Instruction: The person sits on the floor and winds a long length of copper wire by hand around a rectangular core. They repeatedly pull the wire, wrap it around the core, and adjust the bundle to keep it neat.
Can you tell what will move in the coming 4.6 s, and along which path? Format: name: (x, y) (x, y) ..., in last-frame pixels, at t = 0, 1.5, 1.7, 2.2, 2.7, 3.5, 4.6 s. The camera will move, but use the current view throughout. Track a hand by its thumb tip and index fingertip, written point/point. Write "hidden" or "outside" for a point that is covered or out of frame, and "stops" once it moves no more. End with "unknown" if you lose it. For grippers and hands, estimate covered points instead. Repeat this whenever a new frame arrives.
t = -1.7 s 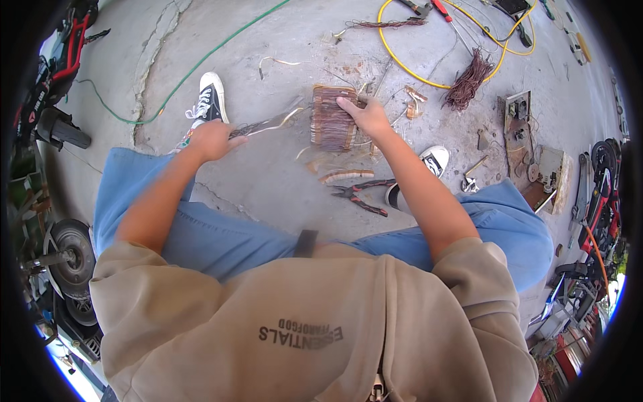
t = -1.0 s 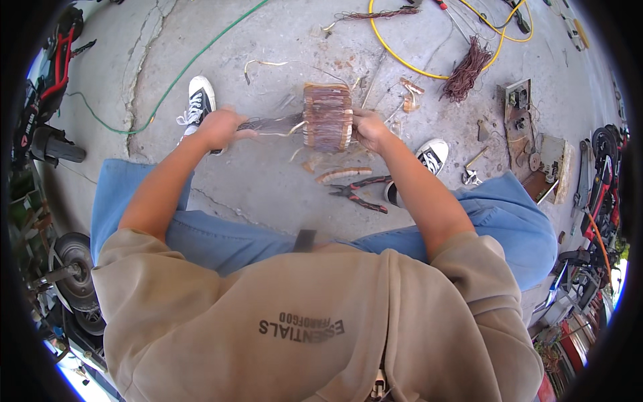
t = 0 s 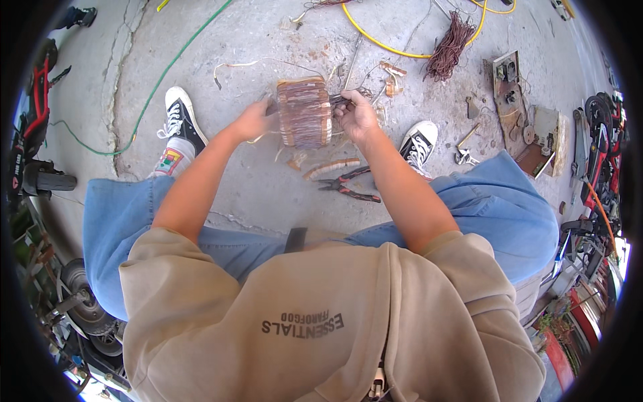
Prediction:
twisted dark copper wire bundle: (339, 104) outside outside outside (326, 51) (320, 16) (331, 106)
left hand: (276, 117)/(278, 106) (387, 34)/(377, 39) (196, 41)/(220, 23) (148, 122)/(152, 114) (157, 50)/(164, 35) (346, 85)/(334, 82) (326, 145)/(301, 145)

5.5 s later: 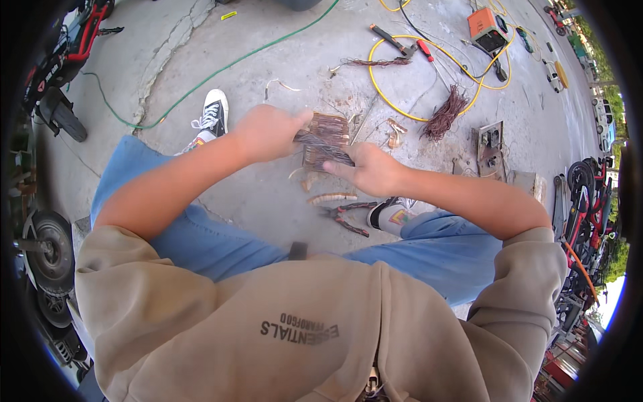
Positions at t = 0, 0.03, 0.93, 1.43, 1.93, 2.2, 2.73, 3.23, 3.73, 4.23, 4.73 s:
twisted dark copper wire bundle: (323, 147) (322, 150) (328, 135) (302, 103) (253, 118) (252, 130) (294, 146) (363, 139) (405, 64) (461, 125) (427, 77)
left hand: (305, 137)/(295, 129) (306, 133)/(294, 125) (313, 128)/(302, 119) (289, 104)/(294, 77) (256, 119)/(248, 130) (262, 127)/(250, 143) (306, 145)/(307, 154) (278, 117)/(277, 123) (338, 103)/(330, 93) (378, 143)/(373, 145) (437, 96)/(436, 112)
right hand: (331, 165)/(352, 168) (323, 170)/(345, 180) (331, 151)/(350, 157) (294, 99)/(320, 120) (357, 127)/(354, 135) (350, 140)/(346, 147) (356, 149)/(344, 142) (373, 139)/(372, 146) (442, 75)/(442, 69) (481, 124)/(477, 127) (459, 123)/(453, 121)

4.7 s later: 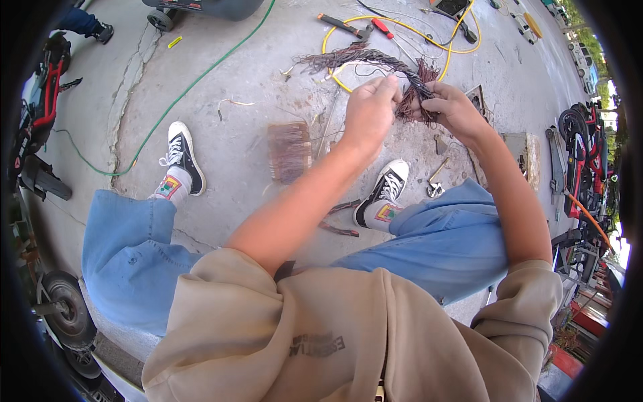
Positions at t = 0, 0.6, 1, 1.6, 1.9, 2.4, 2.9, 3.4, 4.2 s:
twisted dark copper wire bundle: (380, 58) (361, 17) (170, 83) (187, 200) (201, 175) (266, 174) (285, 150) (280, 106) (279, 132)
left hand: (392, 78)/(394, 98) outside/(251, 9) (85, 80)/(98, 72) (226, 180)/(215, 157) (226, 149)/(226, 150) (283, 136)/(288, 158) (262, 179)/(255, 160) (283, 136)/(279, 136) (277, 132)/(274, 134)
right hand: (427, 102)/(419, 101) (382, 102)/(371, 100) (225, 146)/(201, 135) (225, 170)/(226, 168) (314, 107)/(318, 106) (272, 102)/(269, 115) (288, 81)/(296, 100) (281, 61)/(285, 67) (289, 139)/(302, 139)

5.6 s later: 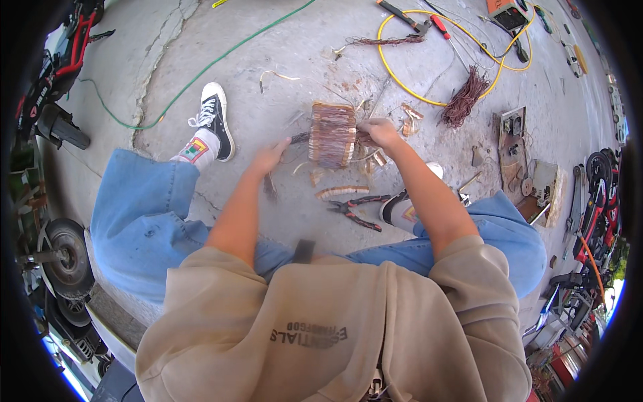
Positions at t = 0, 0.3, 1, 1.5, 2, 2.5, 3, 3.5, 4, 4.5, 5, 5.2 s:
twisted dark copper wire bundle: (281, 148) (302, 135) (363, 144) (449, 119) (423, 31) (268, 98) (241, 122) (272, 137) (296, 144) (356, 145) (464, 82) (533, 62)
rectangular copper-wound core: (333, 135) (333, 135) (330, 137) (330, 137) (330, 137) (330, 137) (330, 137) (332, 135) (330, 135) (330, 133) (329, 148) (329, 148)
left hand: (289, 137)/(284, 154) (301, 126)/(300, 133) (307, 140)/(311, 133) (302, 100)/(299, 92) (298, 70)/(301, 81) (220, 93)/(231, 92) (257, 107)/(257, 123) (290, 125)/(286, 138) (303, 129)/(310, 130) (298, 137)/(298, 138) (310, 86)/(303, 75) (376, 91)/(365, 75)
right hand: (358, 125)/(356, 129) (351, 129)/(345, 129) (361, 150)/(363, 147) (441, 124)/(440, 133) outside/(397, 0) (295, 111)/(297, 130) (312, 104)/(310, 105) (354, 128)/(349, 128) (348, 135)/(344, 130) (360, 127)/(356, 131) (485, 101)/(488, 113) (547, 57)/(550, 65)

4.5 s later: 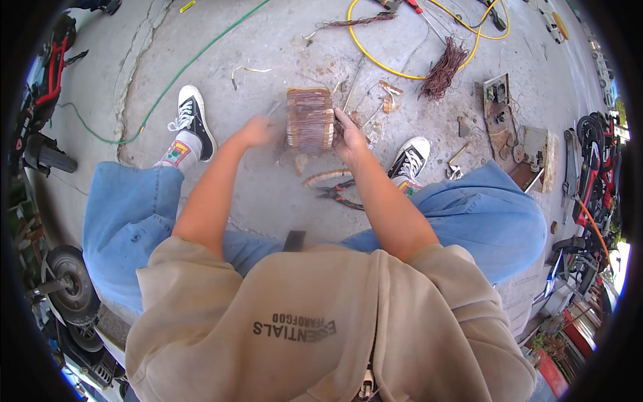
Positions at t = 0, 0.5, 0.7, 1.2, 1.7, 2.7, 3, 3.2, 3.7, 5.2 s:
twisted dark copper wire bundle: (338, 129) (439, 50) (502, 12) hidden (234, 46) (275, 141) (282, 140) (341, 120) (357, 123) (528, 24)
left hand: (278, 128)/(279, 129) (283, 74)/(275, 65) (348, 70)/(336, 55) outside (208, 23)/(202, 16) (291, 121)/(292, 123) (285, 115)/(289, 119) (281, 121)/(285, 124) (258, 104)/(261, 106) unknown
right hand: (339, 110)/(336, 114) (463, 67)/(468, 80) (517, 4)/(521, 14) unknown

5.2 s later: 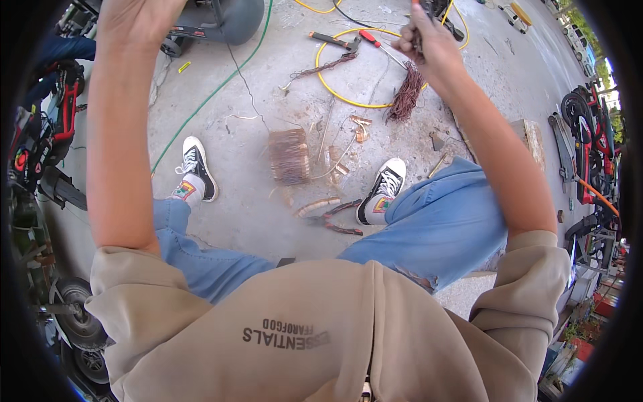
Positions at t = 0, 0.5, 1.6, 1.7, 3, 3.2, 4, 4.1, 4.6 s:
twisted dark copper wire bundle: (427, 12) (159, 74) outside outside (261, 89) (277, 109) (282, 31) (250, 65) (300, 93)
right hand: (417, 4)/(414, 26) (178, 104)/(174, 119) (236, 28)/(245, 28) (231, 33)/(244, 27) (306, 87)/(298, 71) (305, 131)/(314, 95) (315, 32)/(305, 54) (299, 54)/(285, 79) (329, 97)/(314, 81)

